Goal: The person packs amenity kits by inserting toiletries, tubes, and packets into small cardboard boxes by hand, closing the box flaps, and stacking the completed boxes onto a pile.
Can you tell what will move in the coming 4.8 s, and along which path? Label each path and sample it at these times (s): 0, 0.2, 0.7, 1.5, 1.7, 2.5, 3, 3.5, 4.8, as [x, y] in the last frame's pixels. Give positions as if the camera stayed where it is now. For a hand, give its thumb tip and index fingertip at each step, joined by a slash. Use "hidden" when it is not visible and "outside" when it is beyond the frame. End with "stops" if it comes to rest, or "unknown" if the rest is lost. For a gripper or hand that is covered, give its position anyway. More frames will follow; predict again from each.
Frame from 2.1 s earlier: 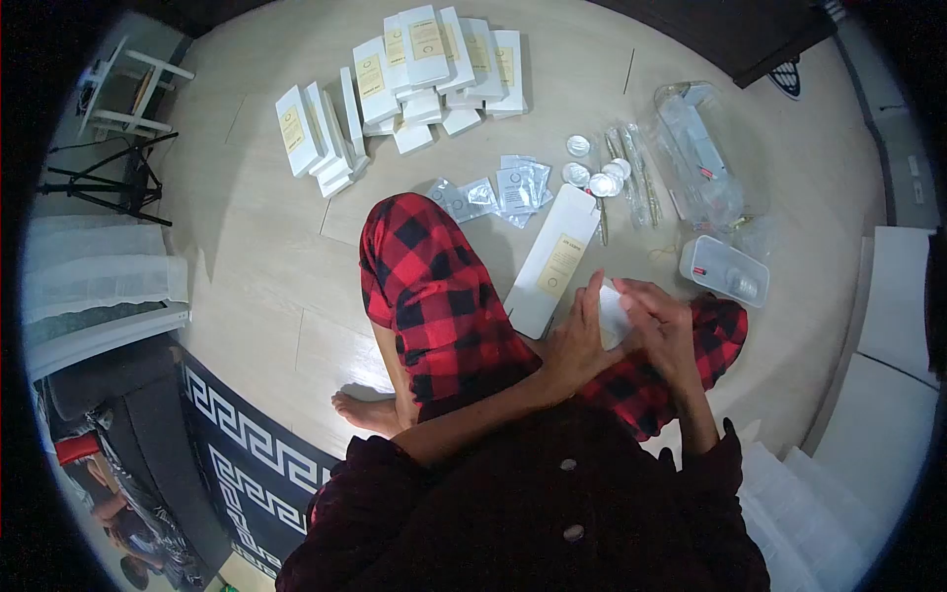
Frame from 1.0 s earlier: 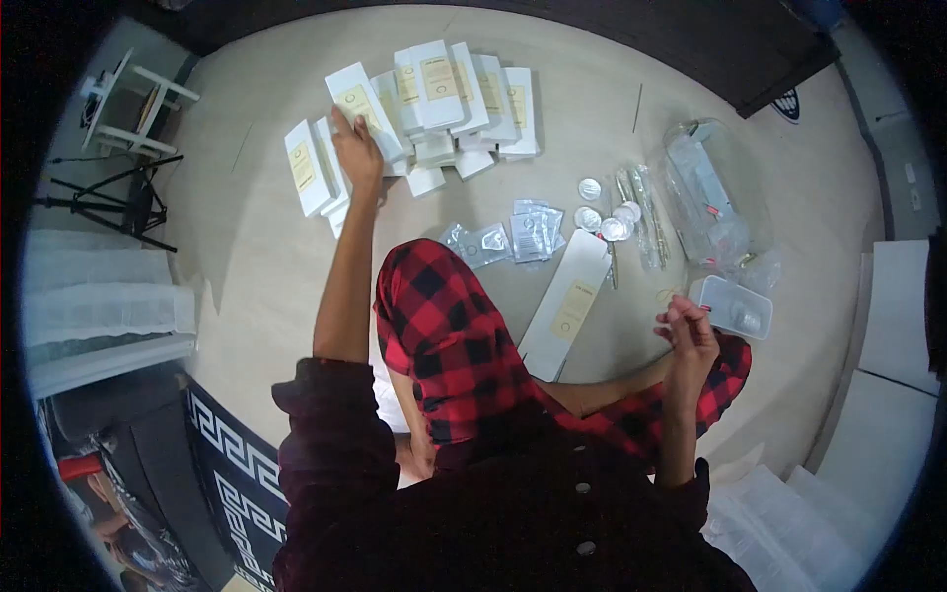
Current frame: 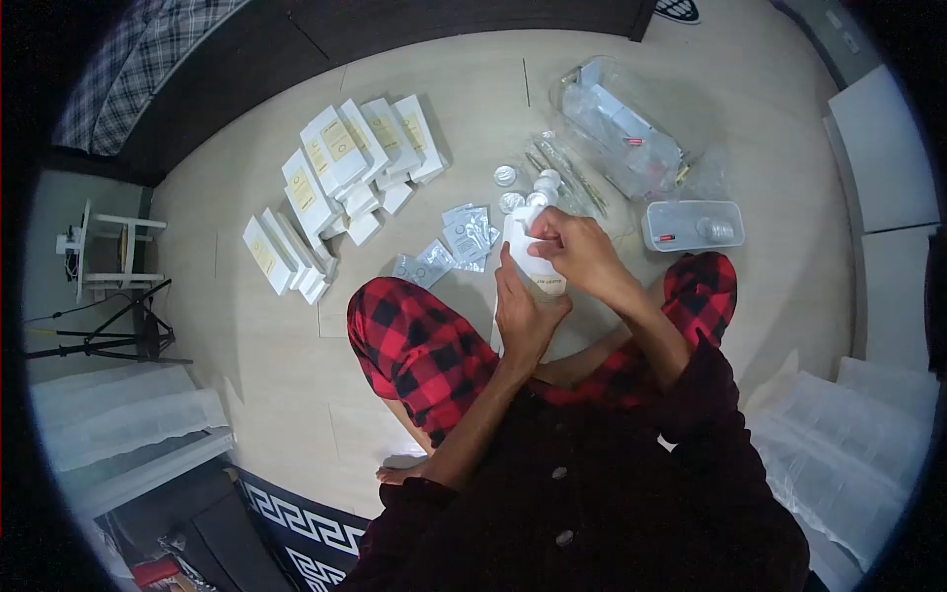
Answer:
white cardboard box with yellow label: [539, 274] [536, 273] [508, 275] [513, 285] [554, 305] [560, 309] [559, 304] [566, 301] [531, 243]
left hand: [569, 295]/[503, 245] [567, 284]/[501, 235] [493, 253]/[497, 249] [457, 242]/[484, 247] [535, 267]/[532, 261] [584, 306]/[546, 269] [590, 311]/[528, 253] [592, 315]/[537, 261] [495, 296]/[417, 223]
right hand: [535, 250]/[540, 233] [565, 237]/[577, 196] [546, 284]/[539, 276] [560, 336]/[554, 338] [592, 276]/[591, 241] [580, 276]/[573, 260] [575, 293]/[565, 277] [566, 277]/[561, 264] [606, 194]/[602, 185]

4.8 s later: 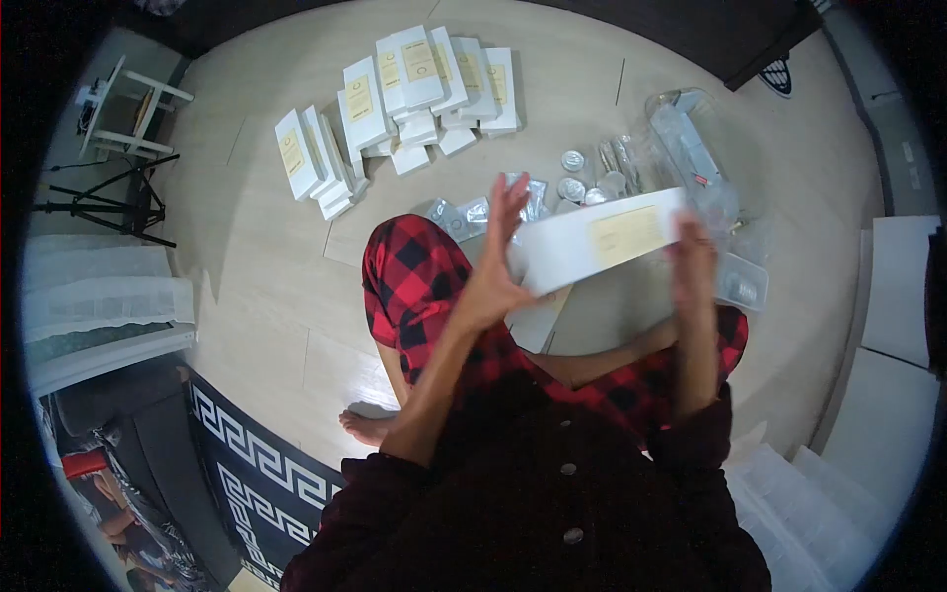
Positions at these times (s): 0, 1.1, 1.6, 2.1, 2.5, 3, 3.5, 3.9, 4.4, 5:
white cardboard box with yellow label: [604, 240] [495, 234] [483, 238] [497, 233] [505, 229] [506, 239] [499, 231] [494, 222] [474, 220] [577, 253]
toothbrush in clear wrapper: hidden [624, 175] [624, 175] [646, 188] [653, 187] [478, 206] [493, 220] [492, 206] [463, 204] hidden
small round white soap: hidden hidden hidden [595, 198] [595, 198] [595, 198] [590, 195] [489, 180] hidden hidden
silver sachet packet: [516, 199] [516, 199] [516, 199] [516, 199] [516, 199] [516, 199] [516, 199] [516, 199] [516, 186] [618, 227]
left hand: [563, 281]/[506, 176] [522, 239]/[469, 204] [514, 241]/[457, 217] [522, 243]/[471, 212] [526, 245]/[479, 207] [533, 256]/[488, 210] [523, 245]/[472, 210] [517, 234]/[466, 207] [504, 223]/[447, 212] [578, 270]/[552, 217]
right hand: [677, 221]/[674, 211] [563, 184]/[570, 170] [599, 180]/[606, 170] [644, 219]/[650, 216] [722, 199]/[723, 186] [506, 186]/[492, 170] [578, 196]/[587, 199] [515, 183]/[521, 171] [510, 222]/[510, 193] [605, 231]/[611, 218]

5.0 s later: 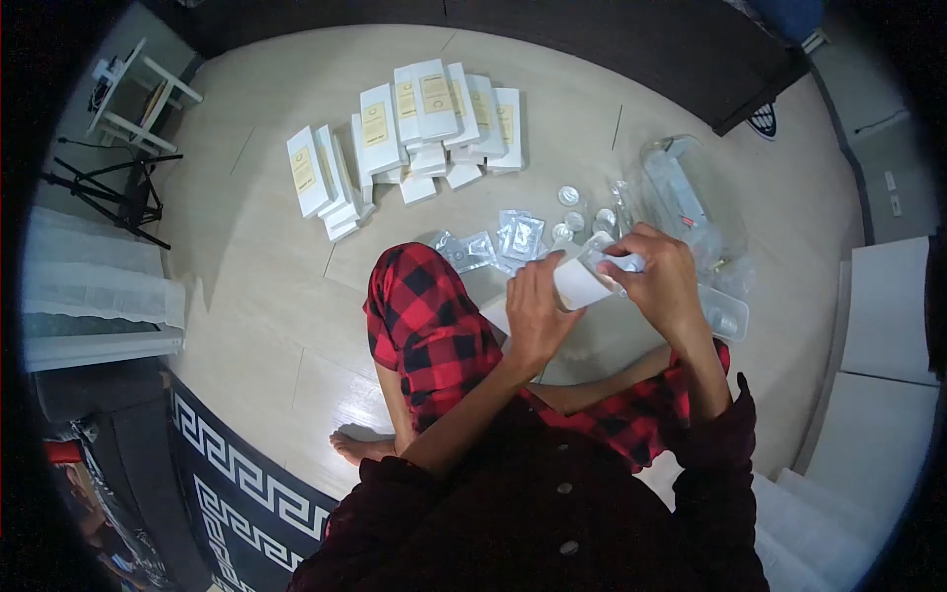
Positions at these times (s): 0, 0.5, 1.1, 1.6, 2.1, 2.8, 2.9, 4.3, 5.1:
white cardboard box with yellow label: [579, 286] [612, 308] [615, 304] [626, 293] [619, 301] [619, 363] [618, 365] [611, 373] [603, 377]
left hand: [578, 302]/[559, 253] [608, 317]/[587, 264] [606, 319]/[584, 265] [615, 309]/[585, 254] [620, 315]/[575, 263] [600, 324]/[603, 312] [601, 326]/[606, 316] [600, 330]/[602, 324] [579, 340]/[591, 329]
right hand: [608, 266]/[614, 254] [620, 276]/[638, 277] [638, 287]/[638, 273] [608, 302]/[619, 263] [620, 296]/[632, 268] [630, 322]/[632, 302] [628, 325]/[633, 301] [617, 328]/[612, 326] [605, 342]/[607, 328]

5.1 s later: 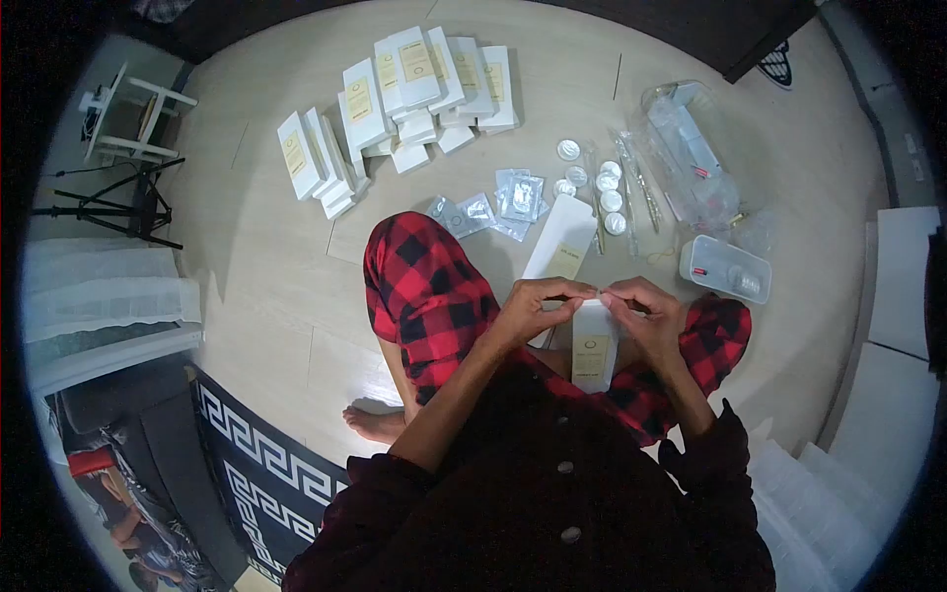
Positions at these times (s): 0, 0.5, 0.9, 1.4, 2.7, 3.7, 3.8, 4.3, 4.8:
white cardboard box with yellow label: [593, 346] [592, 309] [386, 139] [349, 93] stops
white cardboard box with yellow label: [558, 262] [558, 262] [558, 262] [549, 266] [580, 251] [605, 313] [602, 316] [610, 314] [619, 321]
left hand: [578, 304]/[591, 291] [579, 302]/[573, 262] [389, 171]/[363, 159] [368, 103]/[336, 96] [565, 220]/[564, 219] [601, 279]/[585, 238] [600, 285]/[591, 247] [627, 313]/[615, 270] [632, 339]/[605, 262]
right hand: [606, 306]/[607, 290] [622, 272]/[628, 248] [484, 280]/[491, 235] [570, 240]/[585, 203] [605, 279]/[602, 261] [631, 284]/[648, 253] [630, 286]/[643, 258] [639, 284]/[642, 269] [637, 288]/[633, 278]

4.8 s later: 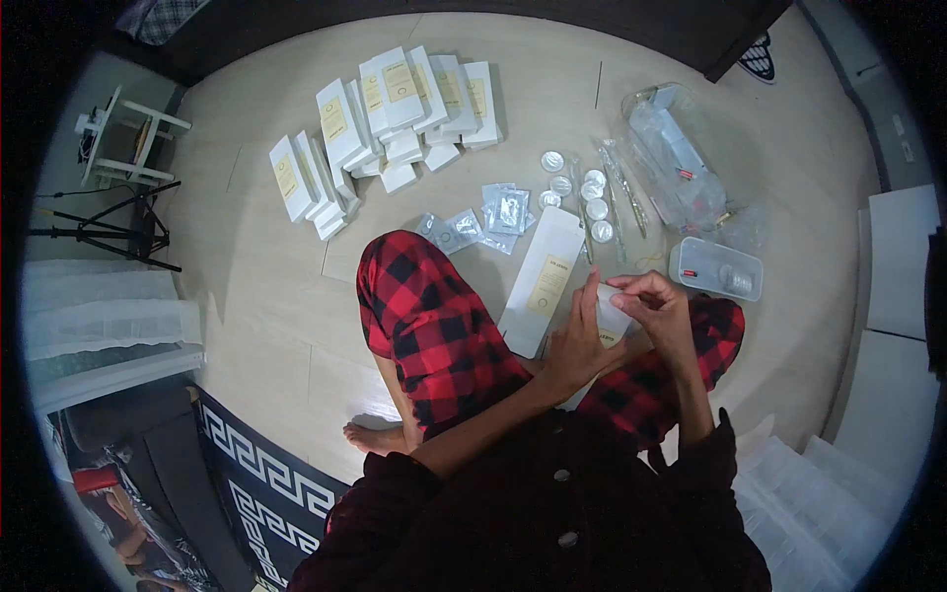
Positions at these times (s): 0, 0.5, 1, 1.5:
white cardboard box with yellow label: [605, 327] [606, 327] [597, 322] [535, 293]
left hand: [621, 344]/[590, 270] [623, 348]/[588, 274] [629, 335]/[585, 270] [582, 304]/[515, 223]
right hand: [622, 294]/[618, 284] [615, 290]/[609, 282] [608, 307]/[602, 283] [561, 255]/[554, 251]

